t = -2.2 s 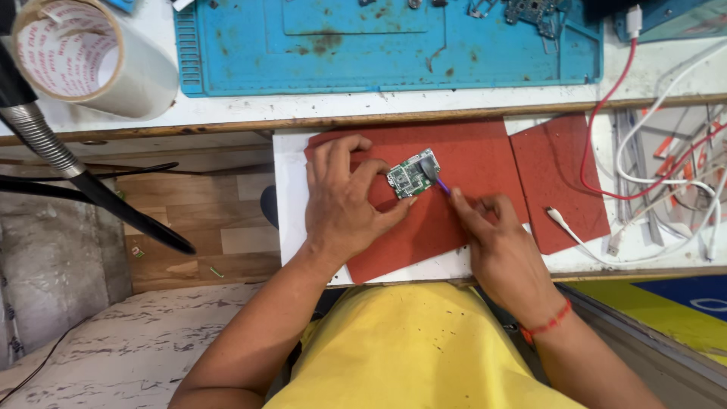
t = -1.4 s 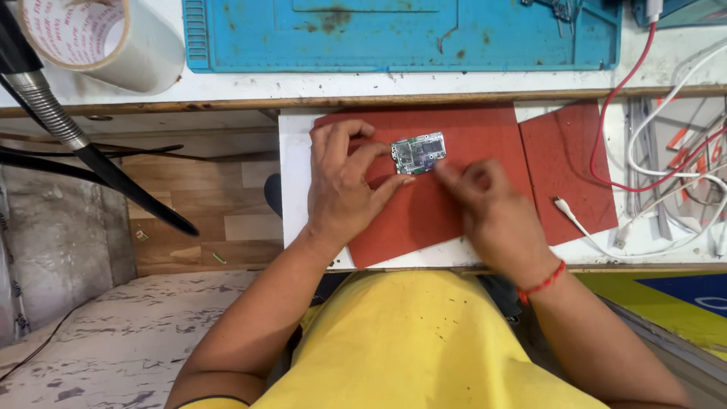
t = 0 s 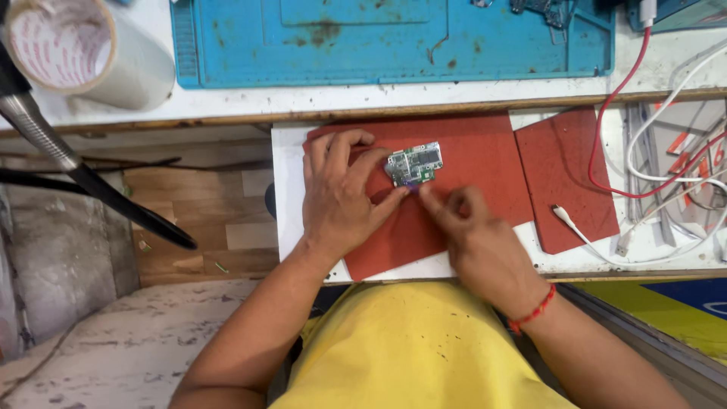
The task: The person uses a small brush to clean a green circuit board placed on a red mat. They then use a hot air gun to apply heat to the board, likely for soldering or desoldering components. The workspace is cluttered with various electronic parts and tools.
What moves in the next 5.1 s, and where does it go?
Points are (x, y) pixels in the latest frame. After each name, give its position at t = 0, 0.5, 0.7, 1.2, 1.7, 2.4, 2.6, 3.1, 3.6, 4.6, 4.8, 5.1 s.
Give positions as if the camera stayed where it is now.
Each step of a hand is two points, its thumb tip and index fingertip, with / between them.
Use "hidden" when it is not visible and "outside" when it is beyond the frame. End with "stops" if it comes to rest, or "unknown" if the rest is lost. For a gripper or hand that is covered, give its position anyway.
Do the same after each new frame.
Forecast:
purple and teal toothbrush: (416, 187) (423, 180) (417, 184) (448, 178) (443, 168) (456, 185) (419, 192) (429, 183) (422, 175) (440, 158) (421, 167) (432, 152)
right hand: (463, 234)/(426, 189) (467, 221)/(433, 180) (464, 227)/(430, 185) (482, 225)/(459, 173) (470, 223)/(455, 170) (483, 225)/(466, 177) (465, 236)/(432, 193) (467, 213)/(441, 181) (467, 212)/(432, 176) (472, 199)/(450, 159) (462, 206)/(433, 166) (466, 197)/(443, 157)

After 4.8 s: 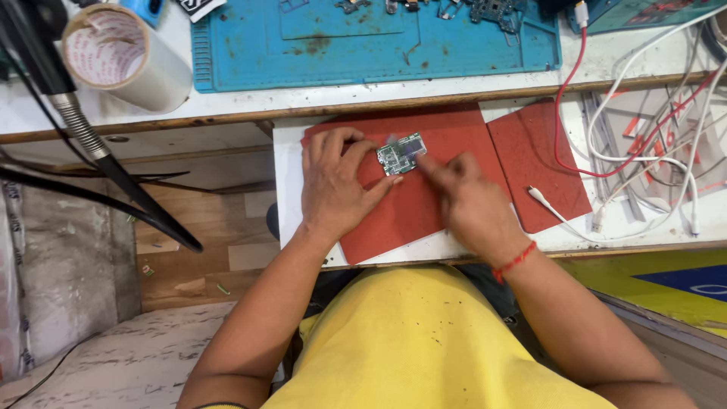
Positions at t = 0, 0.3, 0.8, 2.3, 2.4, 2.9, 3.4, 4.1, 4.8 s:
green circuit board: (401, 153) (397, 156) (401, 151) (407, 146) (408, 130) (408, 120) (413, 122) stops
purple and teal toothbrush: (411, 158) (420, 145) (422, 152) (418, 143) (411, 142) (414, 133) (407, 139) (425, 121) (416, 132)
left hand: (395, 182)/(374, 150) (397, 182)/(376, 150) (396, 180)/(377, 151) (398, 175)/(381, 133) (398, 160)/(381, 115) (401, 153)/(379, 110) (403, 154)/(380, 117) (405, 149)/(383, 111) (408, 149)/(387, 112)
right hand: (449, 192)/(422, 157) (452, 184)/(430, 149) (454, 190)/(428, 154) (451, 183)/(428, 146) (448, 177)/(422, 142) (460, 171)/(423, 128) (458, 182)/(417, 141) (467, 162)/(434, 121) (462, 173)/(426, 135)

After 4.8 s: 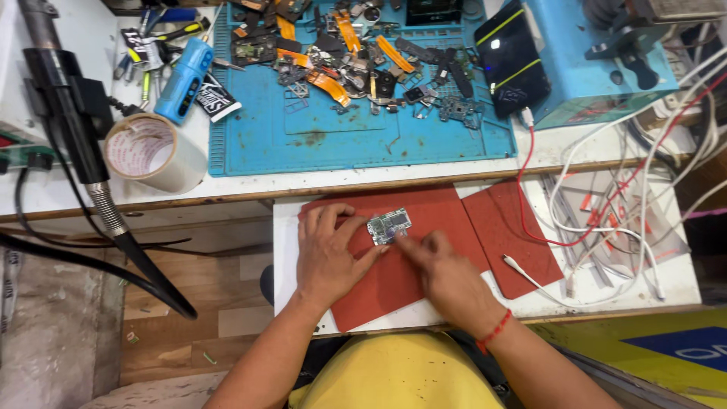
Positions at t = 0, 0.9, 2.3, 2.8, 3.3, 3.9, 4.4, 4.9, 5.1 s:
purple and teal toothbrush: (391, 234) (397, 234) (403, 218) (415, 217) (410, 235) (395, 237) (472, 219) (473, 209) (466, 203)
black hot air gun: (66, 108) (66, 108) (66, 108) (66, 108) (66, 108) (66, 108) (66, 108) (22, 103) (252, 171)
left hand: (383, 250)/(366, 221) (382, 250)/(363, 223) (383, 252)/(365, 224) (385, 252)/(366, 226) (384, 252)/(365, 225) (384, 252)/(367, 221) (172, 190)/(126, 180) (59, 144)/(45, 143) (246, 208)/(208, 183)
right hand: (429, 268)/(398, 237) (437, 273)/(406, 239) (432, 248)/(412, 220) (443, 248)/(421, 217) (444, 271)/(418, 237) (431, 266)/(402, 238) (490, 230)/(492, 218) (470, 238)/(479, 219) (448, 245)/(474, 212)

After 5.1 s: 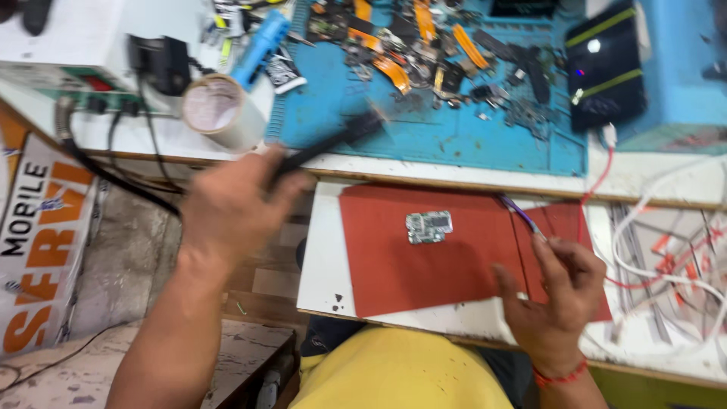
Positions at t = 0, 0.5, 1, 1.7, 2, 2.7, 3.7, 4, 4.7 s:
green circuit board: (428, 226) (428, 226) (422, 230) (438, 244) (436, 242) (433, 245) (435, 241) (437, 236) (431, 236)
purple and teal toothbrush: (530, 225) (549, 261) stops
black hot air gun: (318, 148) (443, 243) (363, 253) (362, 217) (366, 218) (365, 211) (368, 217) (356, 214) (344, 235)
left hand: (306, 181)/(277, 151) (432, 328)/(415, 287) (377, 240)/(390, 238) (387, 206)/(391, 209) (388, 208)/(394, 212) (392, 206)/(397, 205) (390, 208)/(393, 214) (379, 204)/(387, 207) (367, 224)/(378, 216)
right hand: (498, 263)/(537, 236) (447, 269)/(476, 237) (475, 240)/(453, 219) (458, 256)/(455, 226) (461, 254)/(458, 225) (462, 256)/(458, 227) (456, 253)/(459, 227) (457, 250)/(461, 225) (451, 249)/(456, 226)

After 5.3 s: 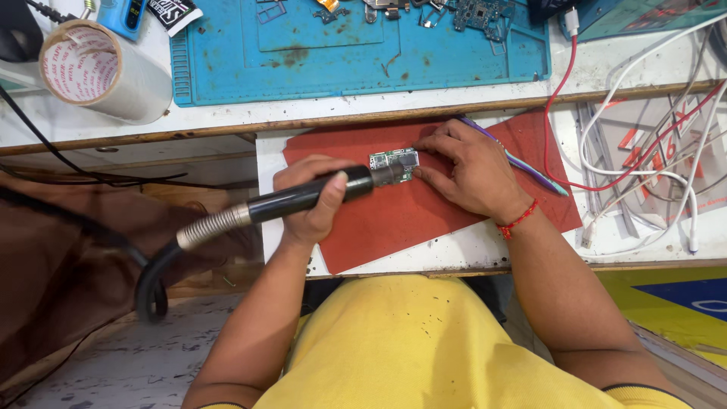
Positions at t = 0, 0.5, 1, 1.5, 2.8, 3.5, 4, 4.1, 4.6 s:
black hot air gun: (318, 193) (305, 185) (303, 180) (310, 186) (310, 203) (312, 205) (321, 205) (312, 190) (314, 193)
left hand: (338, 172)/(343, 160) (329, 165)/(334, 153) (330, 161)/(333, 151) (336, 171)/(346, 168) (330, 179)/(336, 170) (334, 182)/(337, 171) (344, 186)/(348, 174) (339, 178)/(342, 165) (347, 183)/(345, 169)

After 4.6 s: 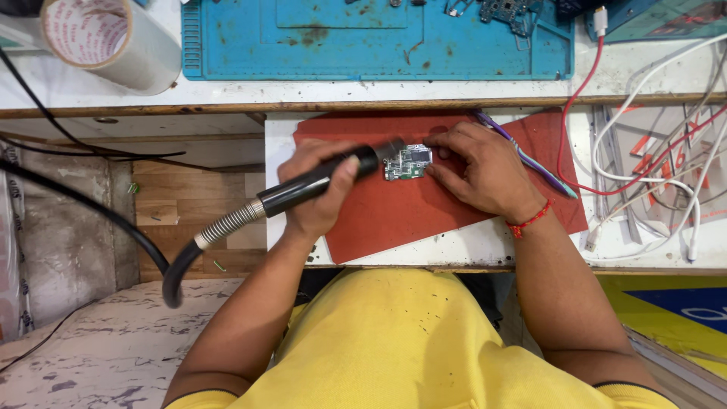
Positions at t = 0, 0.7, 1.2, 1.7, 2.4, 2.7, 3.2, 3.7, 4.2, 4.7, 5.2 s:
black hot air gun: (324, 178) (326, 185) (323, 181) (329, 193) (334, 192) (328, 185) (322, 182) (323, 179) (322, 178) (319, 172) (316, 182)

